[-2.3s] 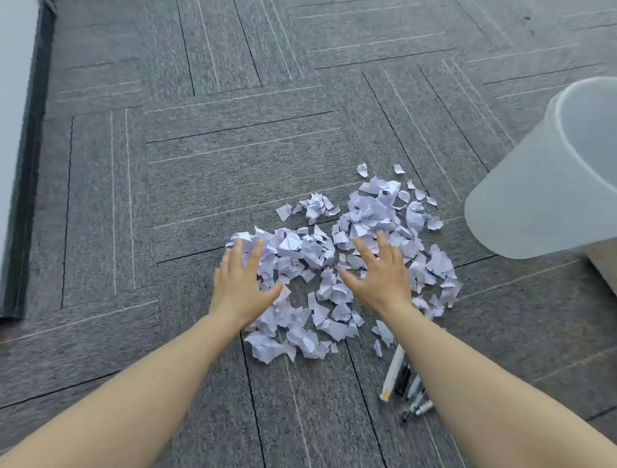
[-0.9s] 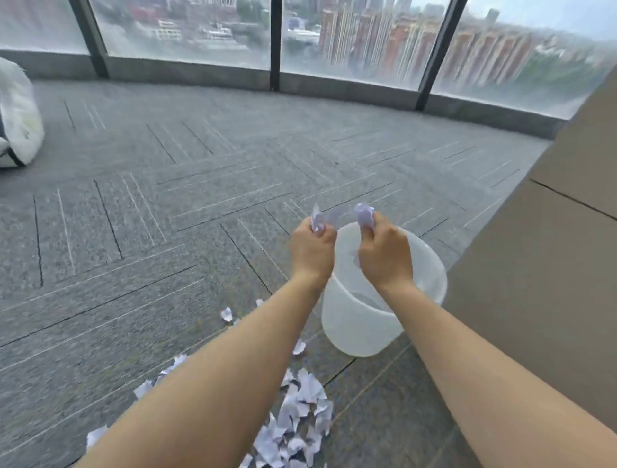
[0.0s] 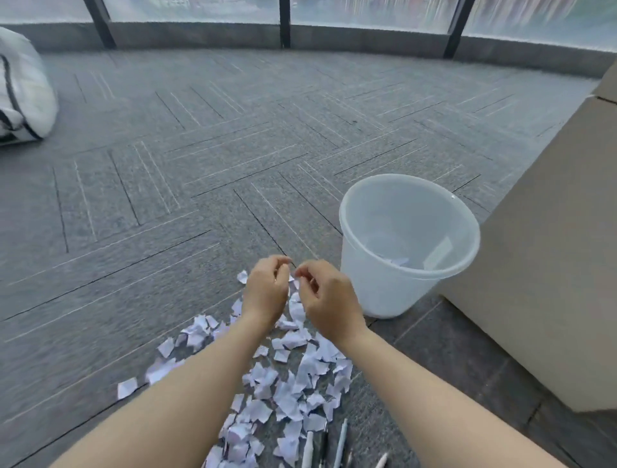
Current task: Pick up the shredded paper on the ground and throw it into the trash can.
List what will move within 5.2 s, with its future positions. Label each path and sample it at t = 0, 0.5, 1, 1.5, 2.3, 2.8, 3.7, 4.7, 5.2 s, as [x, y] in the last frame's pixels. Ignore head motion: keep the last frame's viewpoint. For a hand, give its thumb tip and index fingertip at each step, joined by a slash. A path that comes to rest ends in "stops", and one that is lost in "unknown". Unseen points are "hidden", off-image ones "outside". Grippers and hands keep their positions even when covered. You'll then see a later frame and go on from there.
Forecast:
bunch of white paper scraps: [249, 321] [249, 321] [252, 321] [263, 296] [389, 264] [389, 264] hidden hidden hidden
bunch of white paper scraps: hidden hidden hidden hidden hidden [280, 304] [263, 321] [389, 260] [389, 260]
left hand: [285, 266]/[292, 264] [225, 343]/[187, 324] [243, 339]/[239, 328] [232, 298]/[224, 311] [398, 185]/[392, 212] [256, 262]/[253, 260] [265, 331]/[264, 326] [387, 204]/[384, 207] [269, 301]/[246, 282]
right hand: [304, 277]/[296, 274] [276, 357]/[292, 325] [248, 352]/[251, 331] [272, 300]/[268, 305] [425, 185]/[413, 184] [261, 238]/[252, 232] [276, 320]/[273, 316] [403, 199]/[393, 196] [299, 281]/[297, 264]

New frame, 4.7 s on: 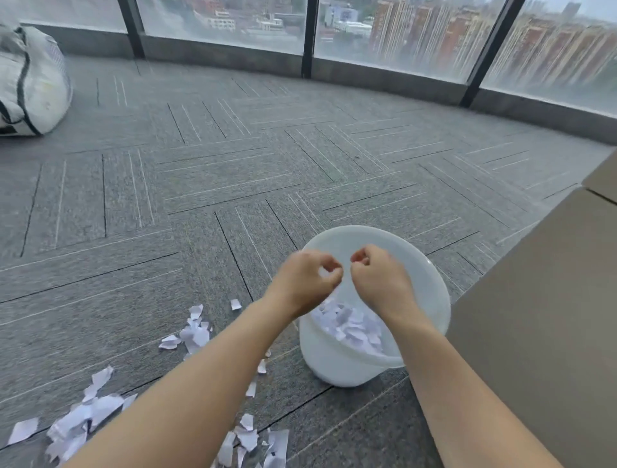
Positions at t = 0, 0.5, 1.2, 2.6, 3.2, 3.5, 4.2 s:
bunch of white paper scraps: [198, 438] [198, 438] [198, 438] [187, 434] [306, 252] [377, 287] hidden
left hand: [339, 268]/[339, 269] [211, 348]/[193, 322] [195, 384]/[210, 377] [199, 435]/[193, 444] [302, 232]/[293, 251] [373, 264]/[364, 285] [110, 466]/[87, 448]
right hand: [360, 264]/[353, 258] [248, 330]/[253, 309] [222, 337]/[216, 326] [215, 427]/[216, 417] [325, 231]/[324, 223] [371, 279]/[379, 292] [146, 448]/[149, 405]

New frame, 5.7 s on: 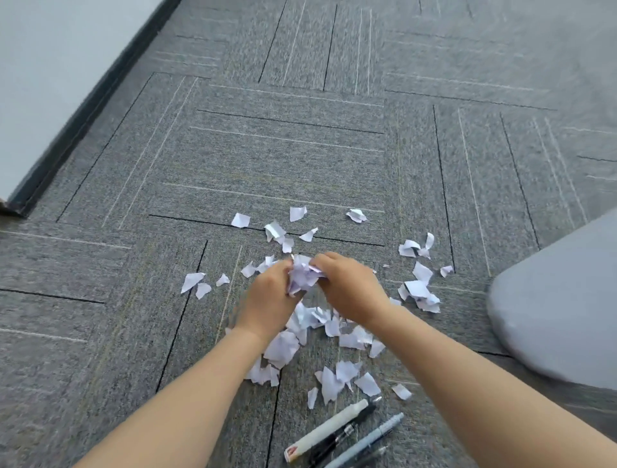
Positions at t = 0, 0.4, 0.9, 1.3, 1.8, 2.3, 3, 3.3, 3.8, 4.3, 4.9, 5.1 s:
bunch of white paper scraps: [303, 276] outside [599, 311] [599, 311] hidden hidden hidden hidden hidden hidden hidden hidden
bunch of white paper scraps: [308, 333] [308, 333] [308, 333] [308, 333] [308, 333] [300, 317] [299, 340] [305, 329] [372, 216] outside outside outside
left hand: [302, 281]/[296, 278] outside outside [516, 187]/[516, 200] [296, 347]/[255, 303] [312, 309]/[277, 259] [304, 370]/[295, 320] [303, 340]/[297, 331] [384, 209]/[378, 222] outside [561, 184]/[557, 195] [364, 259]/[363, 247]
right hand: [318, 273]/[316, 272] outside outside [579, 199]/[564, 188] [387, 300]/[400, 276] [317, 345]/[323, 281] [327, 375]/[323, 325] [319, 342]/[324, 334] [421, 214]/[424, 224] outside outside [405, 262]/[397, 252]

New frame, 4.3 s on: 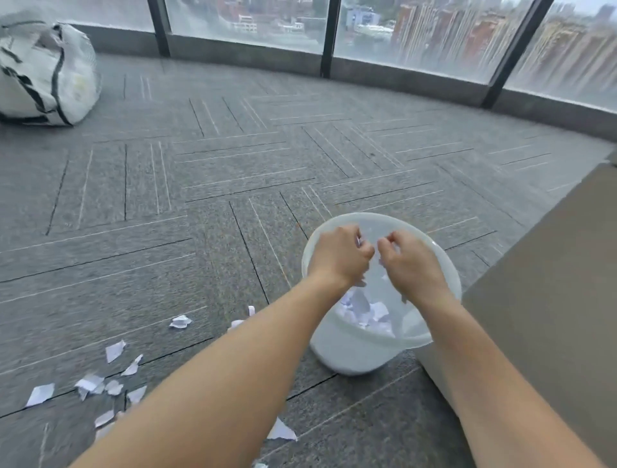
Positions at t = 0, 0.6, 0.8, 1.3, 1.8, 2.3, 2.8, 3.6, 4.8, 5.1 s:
bunch of white paper scraps: [370, 253] [360, 315] [360, 315] hidden hidden hidden hidden hidden hidden hidden
bunch of white paper scraps: [196, 430] [196, 430] [196, 430] [147, 441] [144, 447] [144, 447] [144, 447] [144, 447] [175, 439] [174, 440]
left hand: [363, 240]/[361, 248] [248, 263]/[255, 268] [172, 367]/[172, 355] [125, 447]/[135, 418] outside outside [32, 408]/[19, 392] [73, 435]/[43, 423] [140, 428]/[137, 427] [155, 430]/[148, 423]
right hand: [384, 240]/[383, 254] [265, 260]/[253, 261] [191, 357]/[188, 350] [167, 438]/[157, 426] [98, 412]/[80, 375] [94, 372]/[89, 377] [76, 382]/[78, 350] [89, 410]/[100, 386] [182, 346]/[189, 350] [219, 332]/[228, 315]

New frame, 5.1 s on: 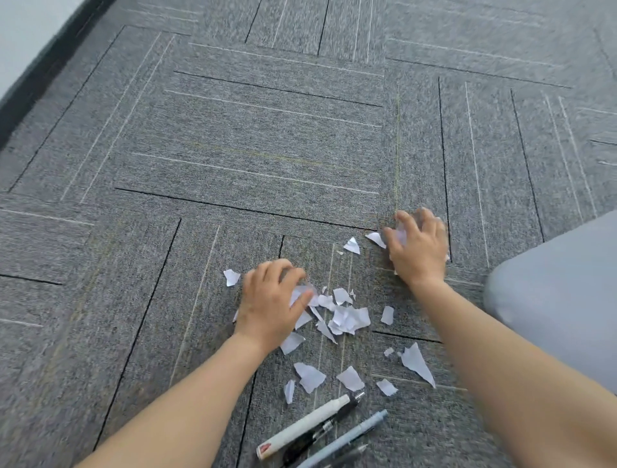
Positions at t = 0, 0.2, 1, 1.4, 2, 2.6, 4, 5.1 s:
bunch of white paper scraps: [320, 307] [321, 312] [322, 300] [331, 289] outside outside hidden hidden
few white paper scraps: hidden hidden hidden hidden hidden hidden [303, 304] [285, 314]
left hand: [310, 288]/[300, 277] [326, 312]/[308, 267] [326, 317]/[315, 276] [314, 286]/[322, 282] outside outside [299, 304]/[298, 304] [279, 316]/[273, 314]
right hand: [387, 229]/[399, 216] [364, 243]/[369, 228] [324, 305]/[326, 279] [346, 283]/[341, 282] outside outside [343, 299]/[339, 305] [328, 296]/[313, 296]

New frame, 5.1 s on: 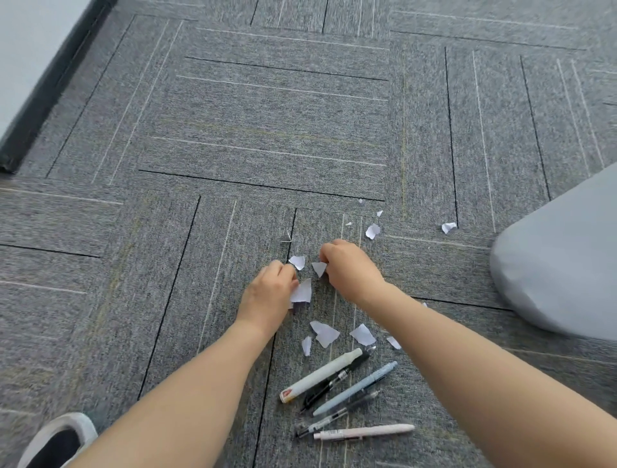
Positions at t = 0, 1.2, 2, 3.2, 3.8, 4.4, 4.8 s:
few white paper scraps: [301, 280] outside hidden hidden hidden hidden hidden
few white paper scraps: [324, 334] hidden [322, 335] [303, 342] [363, 333] [311, 265] [317, 263]
few white paper scraps: [491, 333] [491, 333] [425, 319] [426, 317] [399, 340] [402, 311] [379, 334]
left hand: [295, 281]/[290, 280] outside [327, 339]/[342, 314] [313, 346]/[309, 340] [362, 331]/[368, 329] [312, 272]/[319, 266] [325, 262]/[315, 271]
right hand: [340, 262]/[326, 263] outside [411, 328]/[430, 307] [414, 316]/[413, 320] [393, 336]/[400, 341] [394, 312]/[398, 318] [364, 335]/[368, 327]

